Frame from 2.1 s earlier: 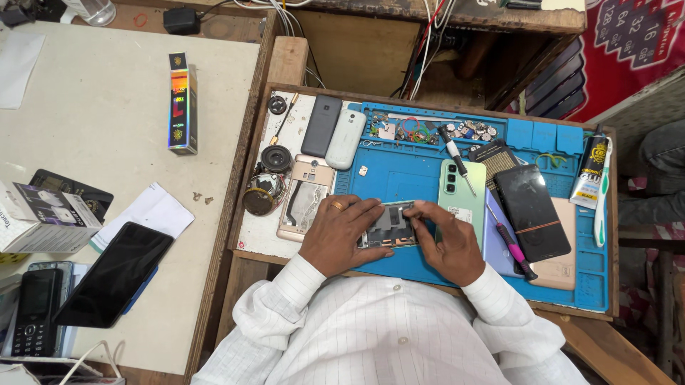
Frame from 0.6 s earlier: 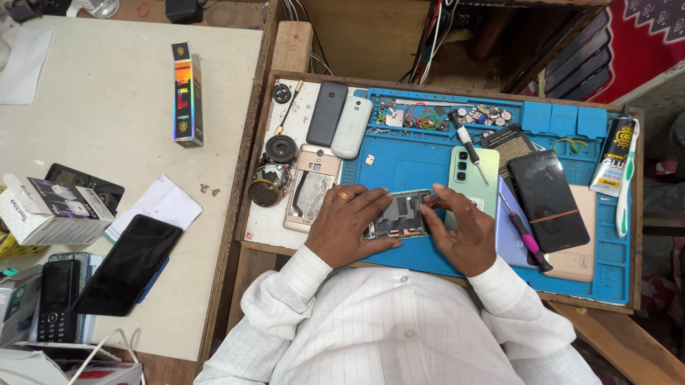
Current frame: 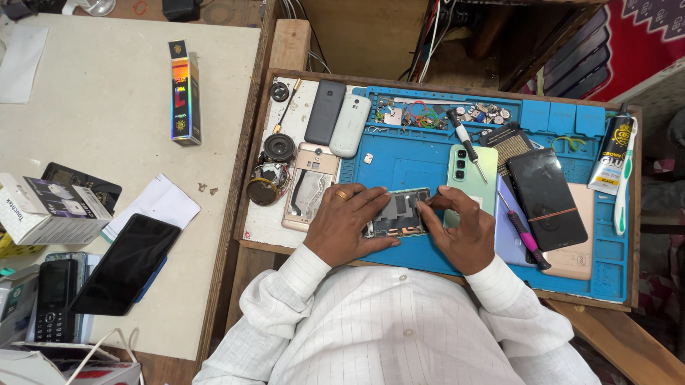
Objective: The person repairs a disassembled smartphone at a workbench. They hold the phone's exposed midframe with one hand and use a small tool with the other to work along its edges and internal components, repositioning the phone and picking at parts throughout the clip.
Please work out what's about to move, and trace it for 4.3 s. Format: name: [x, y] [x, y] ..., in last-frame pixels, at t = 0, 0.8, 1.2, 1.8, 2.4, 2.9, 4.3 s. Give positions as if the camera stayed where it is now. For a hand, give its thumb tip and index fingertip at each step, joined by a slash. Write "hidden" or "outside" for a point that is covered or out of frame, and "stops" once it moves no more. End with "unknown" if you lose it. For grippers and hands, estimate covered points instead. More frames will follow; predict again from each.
copper precision screwdriver: [429, 199] [426, 199] [429, 198] [446, 188] [439, 191] [431, 198] [449, 188]
left hand: [397, 245]/[384, 197] [396, 244]/[384, 196] [396, 246]/[384, 197] [396, 249]/[384, 198] [395, 249]/[384, 199] [395, 244]/[383, 196] [410, 247]/[408, 224]
right hand: [422, 206]/[445, 187] [421, 209]/[441, 188] [423, 207]/[443, 181] [434, 203]/[461, 171] [430, 205]/[451, 174] [422, 206]/[444, 182] [435, 206]/[468, 172]

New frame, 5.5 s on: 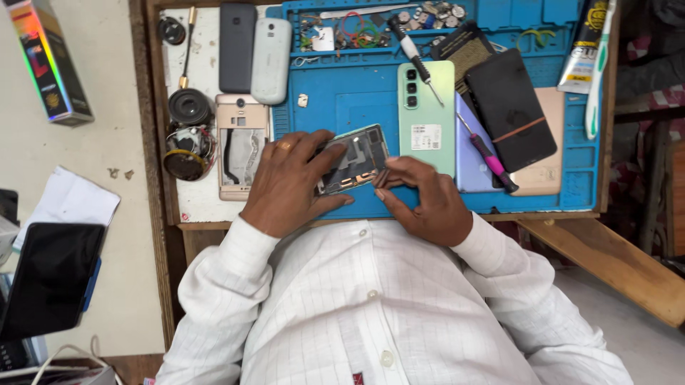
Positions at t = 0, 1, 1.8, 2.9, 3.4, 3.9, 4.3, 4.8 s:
opened smartphone midframe: [345, 163] [347, 152] [347, 151] [346, 147] stops
copper precision screwdriver: [382, 178] [408, 127] [401, 133] [380, 140] [387, 135] stops
left hand: [349, 198]/[339, 146] [361, 194]/[333, 141] [361, 193]/[333, 142] [358, 186]/[331, 137] stops
right hand: [380, 194]/[392, 160] [398, 142]/[428, 102] [395, 145]/[417, 116] [382, 150]/[388, 135] [384, 146]/[397, 122] [383, 145]/[393, 118] [382, 145]/[395, 115] [383, 143]/[395, 111]

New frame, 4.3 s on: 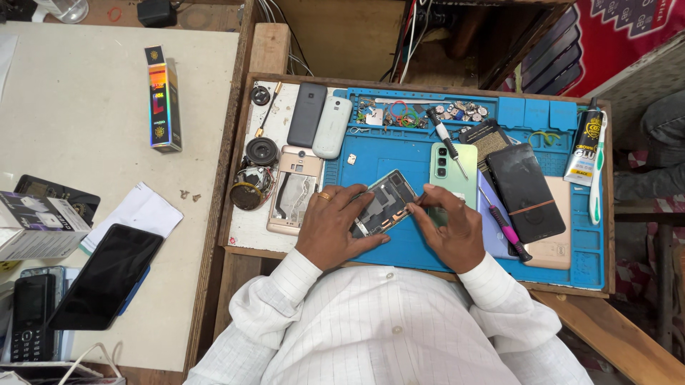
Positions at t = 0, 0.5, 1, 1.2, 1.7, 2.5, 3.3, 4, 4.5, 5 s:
copper precision screwdriver: [418, 200] [417, 200] [425, 196] [425, 196] [424, 198] [426, 195] [435, 190] [426, 198] stops
right hand: [410, 210]/[426, 186] [412, 208]/[427, 183] [418, 208]/[436, 179] [416, 208]/[435, 183] [417, 209]/[433, 183] [418, 209]/[438, 181] [421, 205]/[448, 175] [419, 209]/[438, 182] [419, 212]/[435, 189] [418, 211]/[437, 189]

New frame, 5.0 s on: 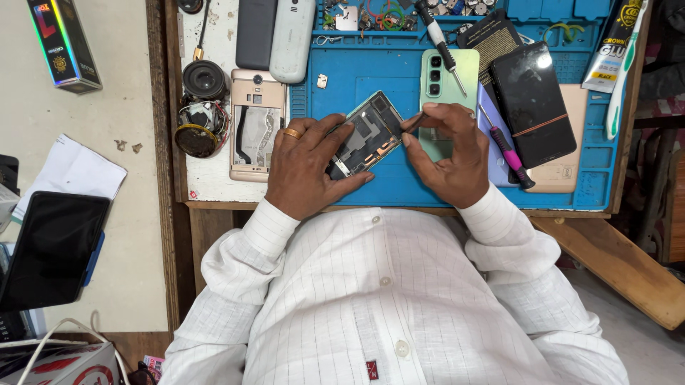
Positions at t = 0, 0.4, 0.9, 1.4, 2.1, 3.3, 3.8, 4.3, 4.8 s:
opened smartphone midframe: [360, 137] [358, 138] [361, 145] [365, 146] [370, 144] [364, 146] [375, 152] stops
copper precision screwdriver: [412, 123] [412, 129] [414, 134] [418, 134] [440, 118] hidden [544, 141] [572, 120] [590, 100]
mint green phone back cover: [448, 106] [448, 106] [448, 106] [448, 106] [448, 106] [448, 106] [448, 106] [447, 128] [449, 146]
black and white screwdriver: [439, 38] [439, 38] [439, 38] [439, 38] [439, 38] [439, 38] [439, 38] [439, 38] [436, 60]
left hand: [370, 181]/[347, 128] [365, 179]/[351, 131] [366, 183]/[355, 134] [370, 188]/[353, 134] [374, 184]/[360, 139] [356, 194]/[346, 130] [418, 142]/[405, 59] [442, 140]/[422, 67] [442, 163]/[436, 91]
right hand: [406, 135]/[429, 106] [408, 137]/[428, 110] [409, 149]/[426, 124] [411, 147]/[437, 120] [423, 135]/[466, 100] [407, 167]/[415, 154] [510, 153]/[539, 142] [515, 141]/[550, 118] [503, 137]/[566, 99]

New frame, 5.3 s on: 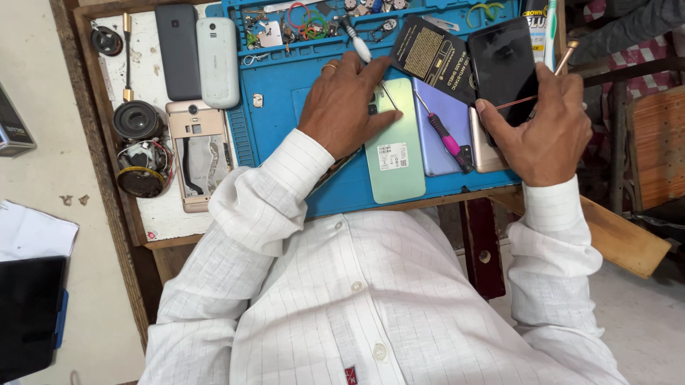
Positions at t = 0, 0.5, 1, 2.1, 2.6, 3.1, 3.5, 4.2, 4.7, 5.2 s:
opened smartphone midframe: [335, 168] [335, 168] [335, 168] [335, 168] [335, 168] [335, 168] [314, 158] [317, 162] [346, 150] [351, 156]
copper precision screwdriver: [559, 66] [471, 91] [527, 98] [505, 109] [476, 110] [443, 113] [416, 116] [424, 81] [432, 85] [409, 135]
mint green phone back cover: [393, 140] [394, 140] [402, 117] [459, 103] stops
pink and black screwdriver: [445, 136] [438, 123] [491, 101] [472, 118] [454, 149] [392, 102] [402, 101] stops
black and white screwdriver: [364, 53] [346, 50] hidden [373, 107] [357, 13] hidden hidden hidden hidden hidden
black card with gold print: [432, 57] [422, 46] stops
left hand: [394, 118]/[384, 57] [391, 123]/[370, 60] [409, 73]/[399, 73] [387, 135]/[400, 63] [363, 37]/[360, 26] unknown
right hand: [481, 111]/[537, 74] [436, 141]/[462, 109] [489, 116]/[497, 106] [469, 124]/[481, 113] [440, 142]/[448, 128] [383, 107]/[399, 88] [400, 163]/[394, 100] [408, 122]/[401, 85] [408, 112]/[417, 86] [389, 142]/[394, 124]

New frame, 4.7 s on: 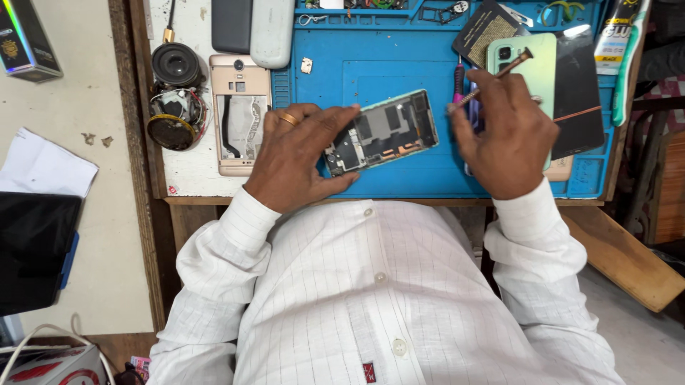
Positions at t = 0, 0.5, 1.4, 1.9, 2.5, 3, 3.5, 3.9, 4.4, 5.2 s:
opened smartphone midframe: [380, 134] [380, 143] [382, 142] [384, 141] [382, 141] [381, 142] [380, 141] [380, 141] [379, 141] [392, 118]
copper precision screwdriver: [490, 79] [456, 129] [464, 140] [463, 140] [465, 140] [463, 140] [463, 139] [463, 139] [465, 139] hidden
white keypad phone: [272, 25] [272, 25] [272, 25] [272, 25] [272, 25] [272, 25] [272, 25] [268, 7] [267, 10] [268, 41]
left hand: [356, 183]/[356, 108] [366, 121]/[344, 86] [367, 89]/[339, 78] [348, 77]/[340, 70] [356, 70]/[345, 56] [363, 77]/[350, 53] [362, 104]/[317, 62] [359, 64]/[308, 57] [354, 73]/[308, 71] [366, 175]/[344, 107]
right hand: [457, 104]/[474, 78] [433, 133]/[442, 115] [446, 139]/[451, 120] [442, 142]/[450, 123] [444, 140]/[451, 122] [442, 139]/[449, 122] [442, 139]/[449, 121] [442, 139]/[449, 123] [448, 138]/[452, 121] [471, 132]/[451, 130]

